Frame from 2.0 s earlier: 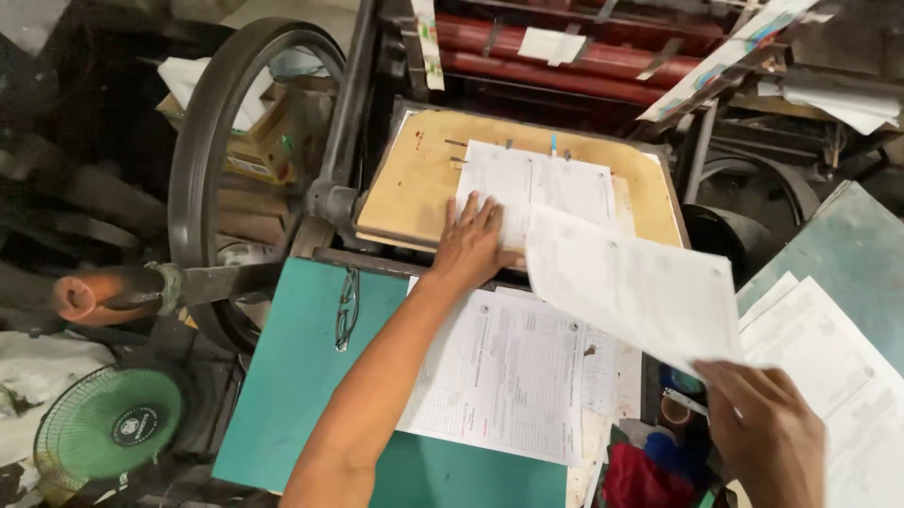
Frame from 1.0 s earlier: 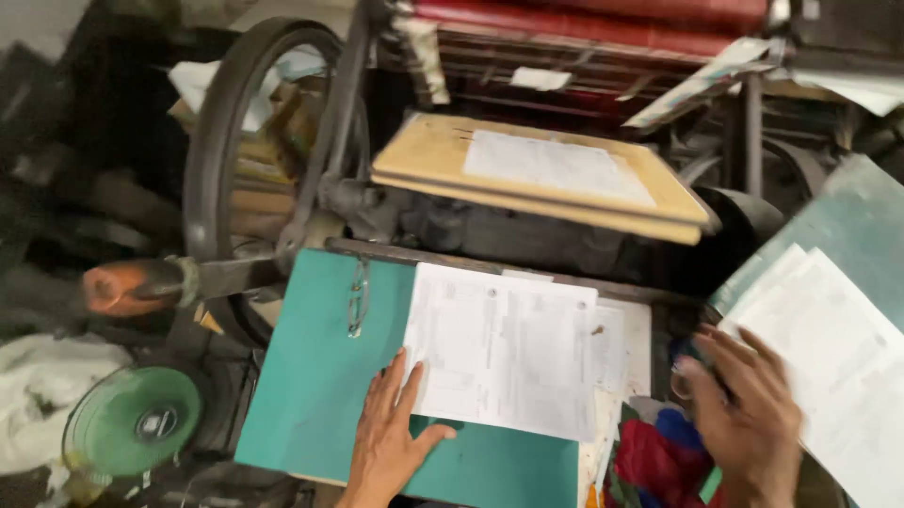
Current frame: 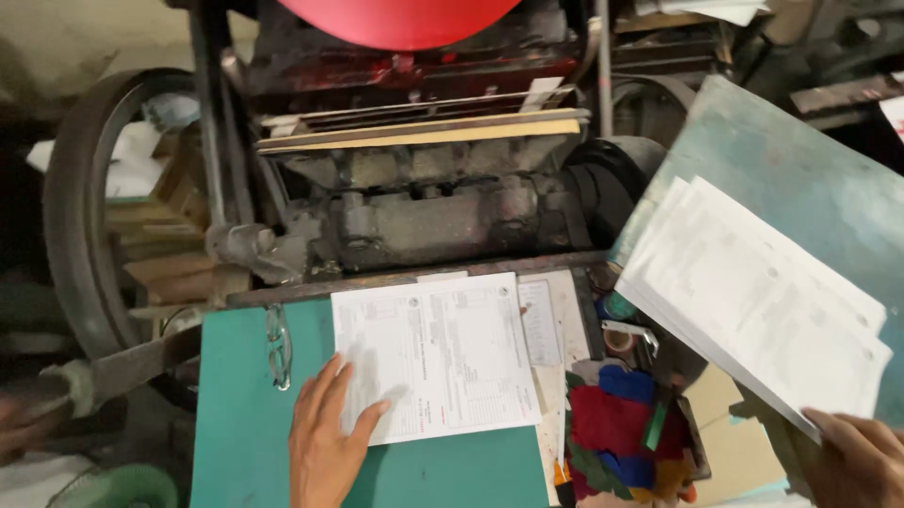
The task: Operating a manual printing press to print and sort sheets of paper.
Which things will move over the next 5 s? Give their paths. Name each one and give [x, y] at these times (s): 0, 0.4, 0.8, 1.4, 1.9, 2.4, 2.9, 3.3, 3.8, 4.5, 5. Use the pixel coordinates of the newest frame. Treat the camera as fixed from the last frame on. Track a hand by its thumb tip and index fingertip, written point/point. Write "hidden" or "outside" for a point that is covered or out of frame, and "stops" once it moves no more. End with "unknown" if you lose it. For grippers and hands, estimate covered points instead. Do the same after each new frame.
white printed sheet: [426, 168] [425, 174] [414, 289] [431, 362] [431, 362] [431, 362] [431, 362] [431, 362] hidden hidden hidden
white printed sheet: [756, 303] [537, 222] [448, 180] [437, 145] [437, 159] [437, 175] [437, 189] [428, 286] [442, 353] stops
white printed sheet: hidden [733, 260] [733, 260] [733, 260] [750, 284] [770, 301] [590, 236] [458, 188] [435, 358] stops
white printed sheet: hidden hidden hidden hidden hidden hidden [621, 252] [621, 252] [621, 252] [774, 311] [729, 280]
left hand: [381, 403]/[343, 363] [441, 240]/[402, 187] [356, 341]/[364, 317] [410, 443]/[352, 382] [394, 436]/[349, 375] [405, 433]/[350, 366] [445, 260]/[413, 213] [362, 337]/[365, 318] [402, 442]/[338, 384] [400, 441]/[352, 373] [428, 298]/[410, 261]
right hand: [796, 437]/[794, 422] [642, 288]/[624, 282] [535, 189]/[523, 188] [629, 307]/[648, 272] [803, 395]/[805, 395] [793, 450]/[810, 426] unknown

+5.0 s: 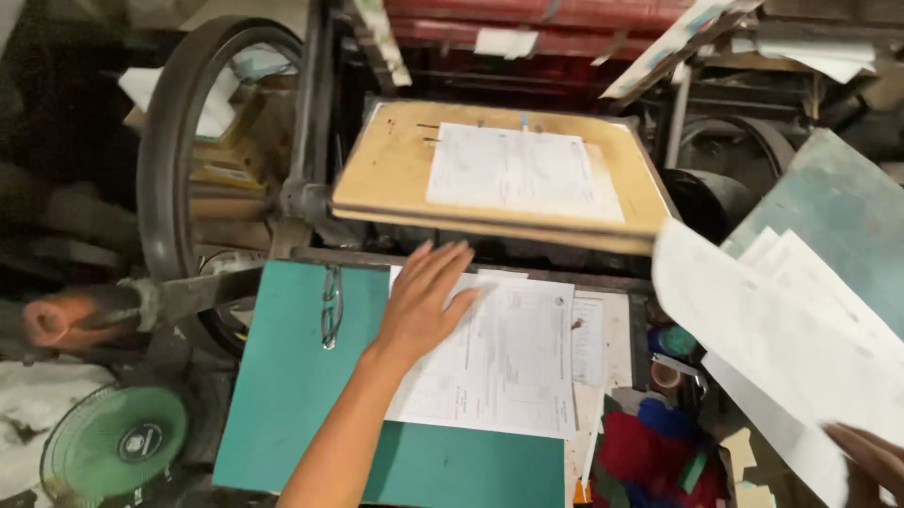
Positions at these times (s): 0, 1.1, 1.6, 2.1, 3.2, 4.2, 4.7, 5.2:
white printed sheet: [784, 339] [474, 357] stops
white printed sheet: [826, 289] [826, 289] [820, 383] [785, 366] [503, 181] [505, 173] [507, 169] [455, 305]
white printed sheet: hidden hidden hidden [792, 307] [792, 307] [803, 375] [608, 254] [510, 181]
left hand: [476, 291]/[466, 251] [423, 436]/[382, 358] [406, 425]/[379, 360] [428, 345]/[405, 301] [425, 429]/[380, 362] [425, 418]/[397, 337] [497, 242]/[473, 187] [378, 387]/[393, 368]
right hand: [864, 450]/[861, 428] [626, 329]/[633, 302] [852, 489]/[861, 493] [814, 494]/[811, 460] [555, 262]/[551, 234] outside/[830, 480] [690, 333]/[667, 319] [577, 194]/[563, 189]

